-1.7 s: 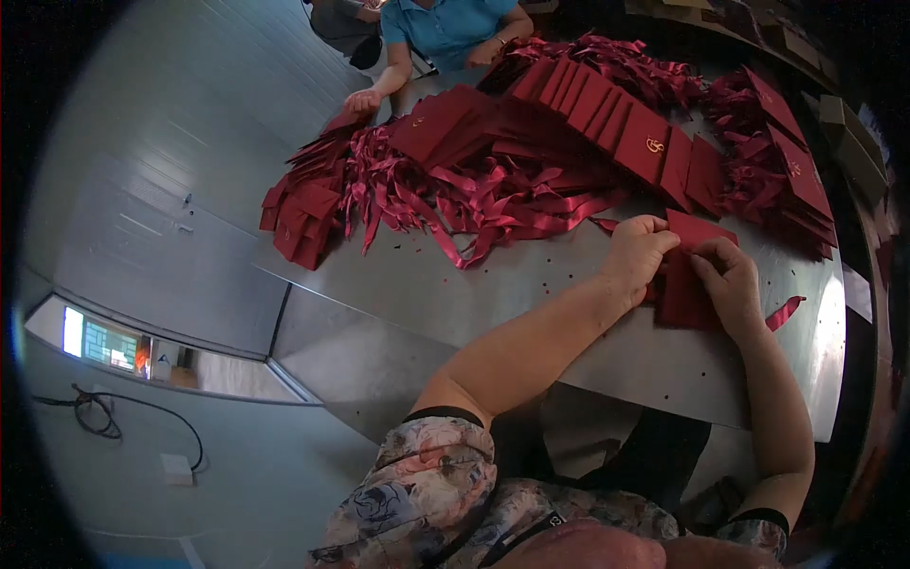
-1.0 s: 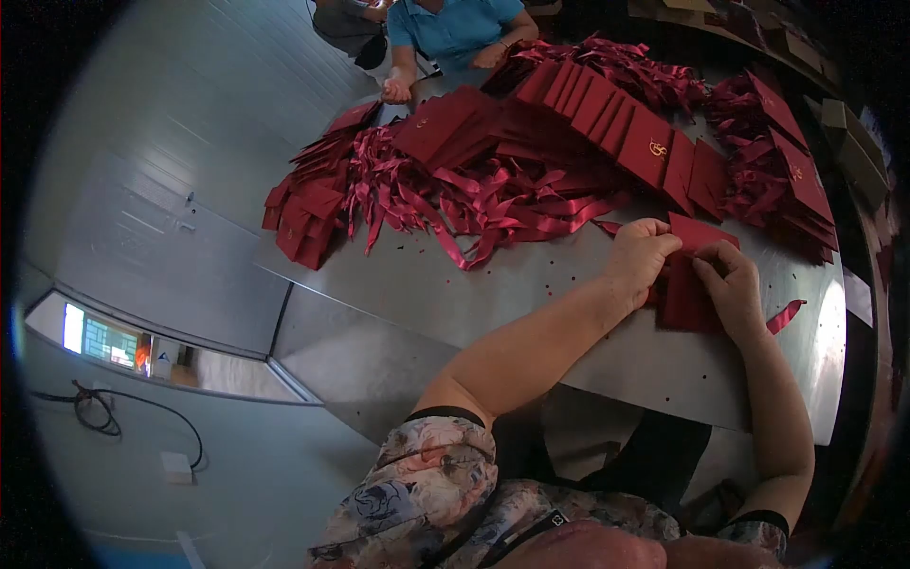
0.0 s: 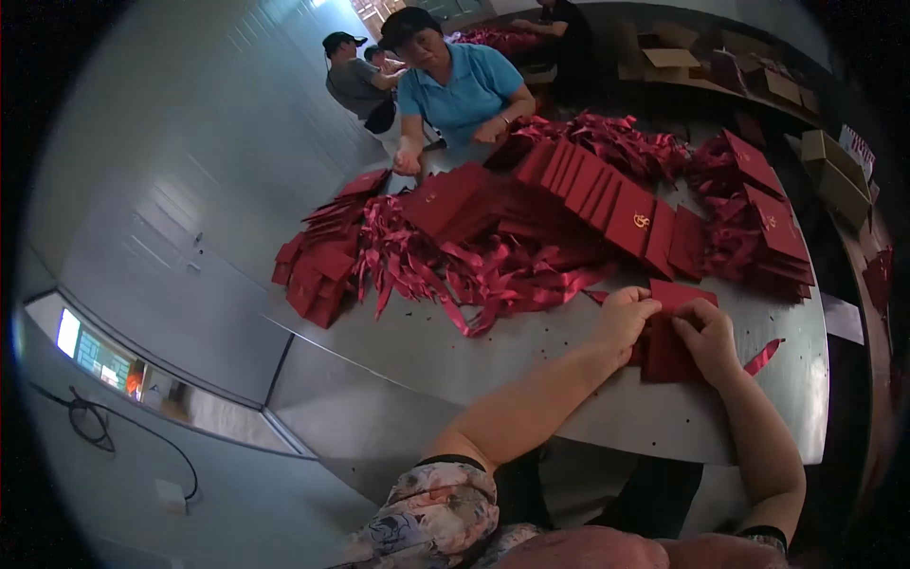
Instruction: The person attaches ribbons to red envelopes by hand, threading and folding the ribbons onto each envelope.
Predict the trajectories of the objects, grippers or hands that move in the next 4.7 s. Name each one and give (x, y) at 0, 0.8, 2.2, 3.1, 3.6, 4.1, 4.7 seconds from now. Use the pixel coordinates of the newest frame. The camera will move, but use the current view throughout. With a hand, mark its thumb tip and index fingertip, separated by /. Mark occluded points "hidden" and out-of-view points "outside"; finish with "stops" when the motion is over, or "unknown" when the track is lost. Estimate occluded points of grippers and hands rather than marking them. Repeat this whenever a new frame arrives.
red satin ribbon: (761, 358) (762, 358) (760, 358) (759, 358) (760, 359) (773, 348) (726, 346)
right hand: (678, 323)/(681, 316) (678, 325)/(682, 317) (677, 325)/(680, 320) (677, 324)/(680, 317) (675, 322)/(678, 313) (714, 290)/(711, 287) (740, 269)/(739, 269)

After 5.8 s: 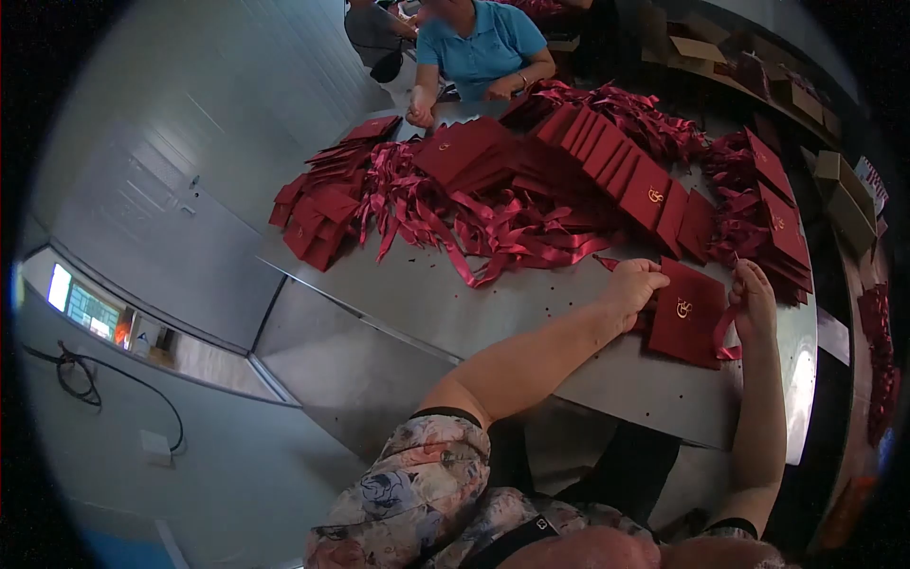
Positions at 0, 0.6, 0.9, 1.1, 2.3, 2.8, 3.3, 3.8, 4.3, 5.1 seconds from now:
red satin ribbon: (722, 333) (723, 334) (721, 336) (721, 338) (719, 344) (717, 345) (719, 349) (756, 346) (753, 349) (709, 359)
right hand: (742, 263)/(741, 261) (740, 265)/(738, 262) (735, 266)/(734, 263) (730, 267)/(730, 265) (718, 271)/(718, 269) (717, 273)/(716, 272) (715, 275)/(712, 275) (690, 294)/(695, 287) (685, 297)/(686, 291) (685, 295)/(682, 293)

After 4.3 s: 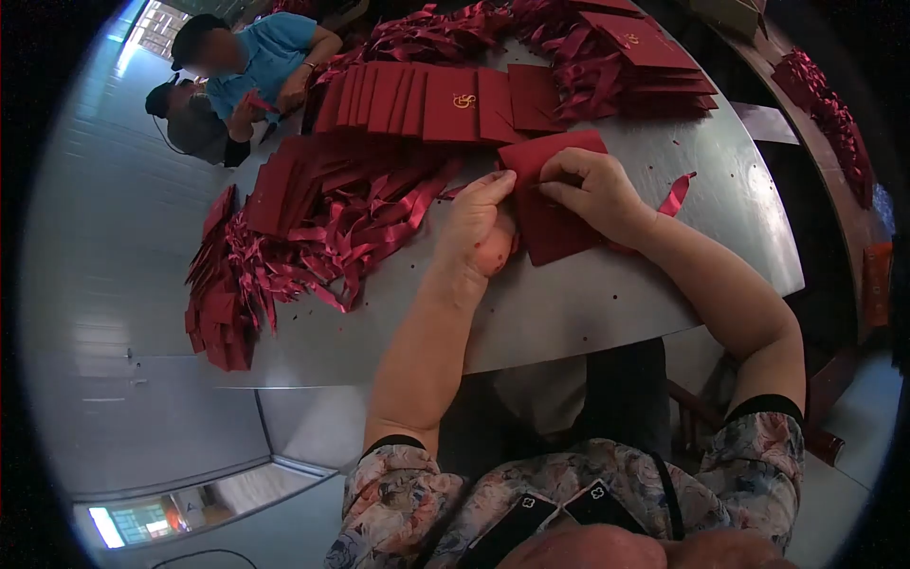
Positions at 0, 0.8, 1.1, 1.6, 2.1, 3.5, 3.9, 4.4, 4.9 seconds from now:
red satin ribbon: (673, 198) (623, 239) (619, 238) (616, 240) (668, 203) (622, 243) (622, 242) (622, 240) (684, 214)
left hand: (512, 167)/(526, 159) (521, 169)/(529, 157) (510, 161)/(527, 155) (502, 162)/(513, 158) (500, 182)/(496, 182) (511, 167)/(520, 154) (520, 175)/(516, 156) (517, 168)/(509, 161) (529, 180)/(529, 177)
right hand: (549, 188)/(548, 180) (547, 186)/(546, 185) (544, 186)/(543, 185) (546, 189)/(542, 183) (542, 204)/(539, 195) (553, 176)/(550, 173) (551, 169)/(550, 168) (551, 171)/(552, 167) (551, 181)/(553, 171)

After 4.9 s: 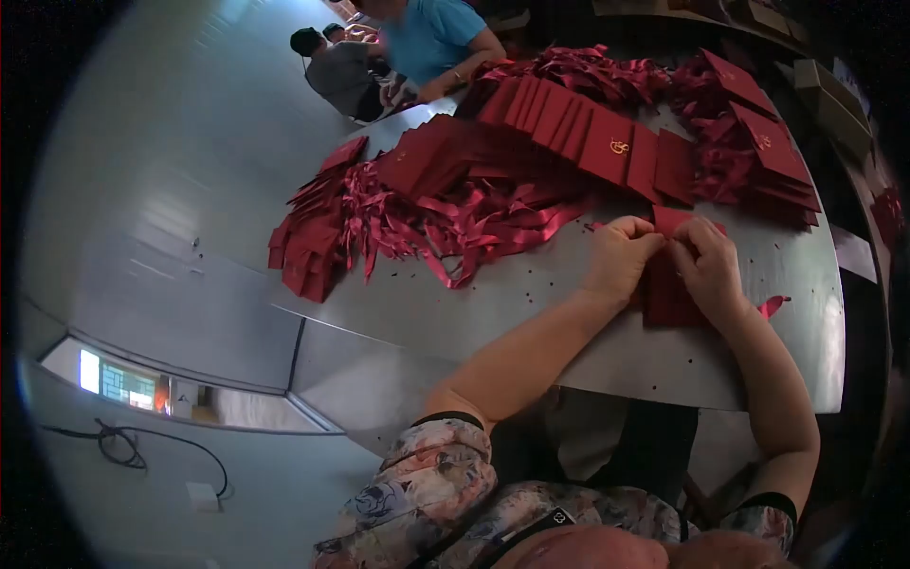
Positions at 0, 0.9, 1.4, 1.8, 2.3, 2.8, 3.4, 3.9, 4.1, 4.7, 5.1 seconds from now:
red satin ribbon: (768, 307) (706, 350) (705, 345) (704, 343) (707, 344) (703, 344) (706, 350) (711, 350) (711, 355) (690, 349) (694, 348)
left hand: (658, 237)/(658, 234) (656, 235)/(654, 233) (650, 223)/(654, 218) (651, 217)/(661, 211) (657, 225)/(657, 221) (664, 229)/(664, 228) (665, 243)/(661, 239) (667, 241)/(665, 244) (669, 244)/(669, 242) (661, 237)/(662, 231) (660, 230)/(664, 229)
right hand: (676, 244)/(680, 236) (675, 257)/(672, 250) (683, 239)/(687, 235) (681, 233)/(684, 230) (683, 240)/(685, 232) (681, 240)/(682, 233) (682, 263)/(679, 254) (689, 263)/(685, 254) (684, 256)/(682, 246) (680, 242)/(685, 241) (682, 242)/(687, 239)

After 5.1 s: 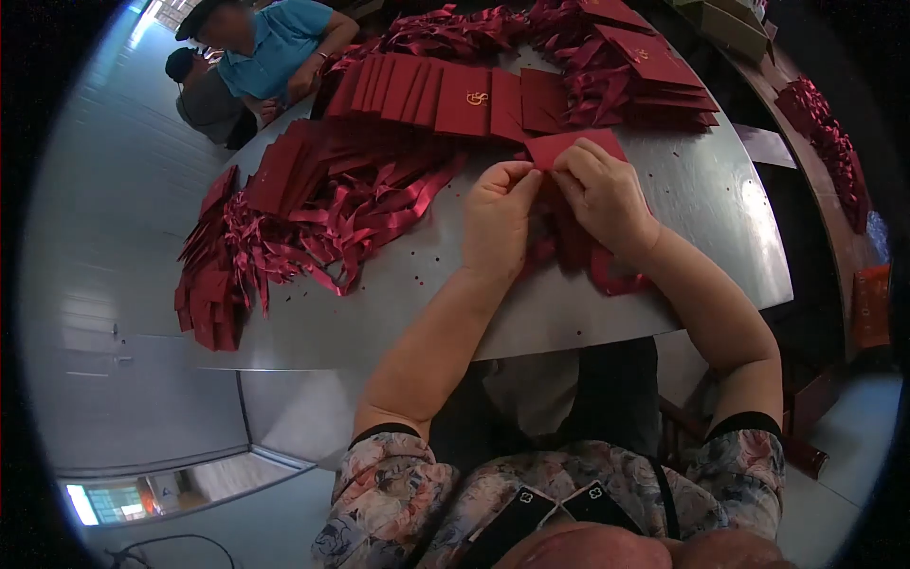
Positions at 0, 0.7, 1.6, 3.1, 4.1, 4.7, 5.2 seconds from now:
red paper envelope with gold logo: (573, 203) (590, 218) (570, 195) (540, 162) (558, 172) stops
red satin ribbon: (607, 282) (612, 288) (597, 155) (537, 154) (554, 148) stops
left hand: (534, 170)/(539, 167) (549, 195)/(557, 181) (488, 178)/(484, 179) (516, 181)/(510, 178) (534, 193)/(527, 180) (527, 182)/(523, 166) (527, 185)/(521, 173)
right hand: (562, 175)/(567, 171) (563, 185)/(573, 180) (625, 147)/(623, 138) (565, 188)/(558, 187) (566, 203)/(564, 200) (568, 194)/(568, 189) (563, 200)/(566, 199)

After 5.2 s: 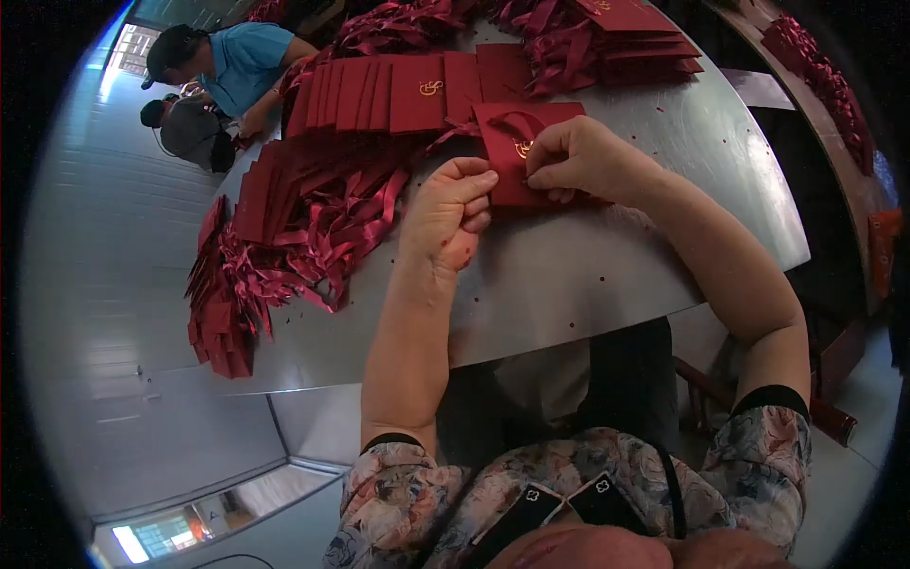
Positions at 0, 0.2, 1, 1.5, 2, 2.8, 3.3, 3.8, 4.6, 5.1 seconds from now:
red paper envelope with gold logo: (529, 154) (526, 154) (525, 162) (527, 159) (525, 158) (535, 151) (543, 135) (544, 127) (537, 153) (556, 154)
red satin ribbon: (518, 121) (516, 120) (518, 128) (519, 126) (516, 127) (520, 119) (531, 118) (533, 114) (520, 130) (570, 168)
left hand: (490, 173)/(481, 161) (493, 175)/(485, 163) (498, 176)/(495, 163) (511, 191)/(500, 160) (497, 172)/(489, 161) (514, 177)/(504, 163) (518, 175)/(515, 167) (510, 178)/(511, 159) (525, 199)/(532, 187) (526, 192)/(532, 186)
right hand: (532, 183)/(537, 180) (531, 183)/(535, 181) (535, 192)/(535, 185) (535, 193)/(535, 188) (530, 186)/(533, 181) (534, 178)/(530, 164) (537, 189)/(538, 174) (538, 177)/(532, 170) (543, 185)/(541, 166) (586, 56)/(548, 34)

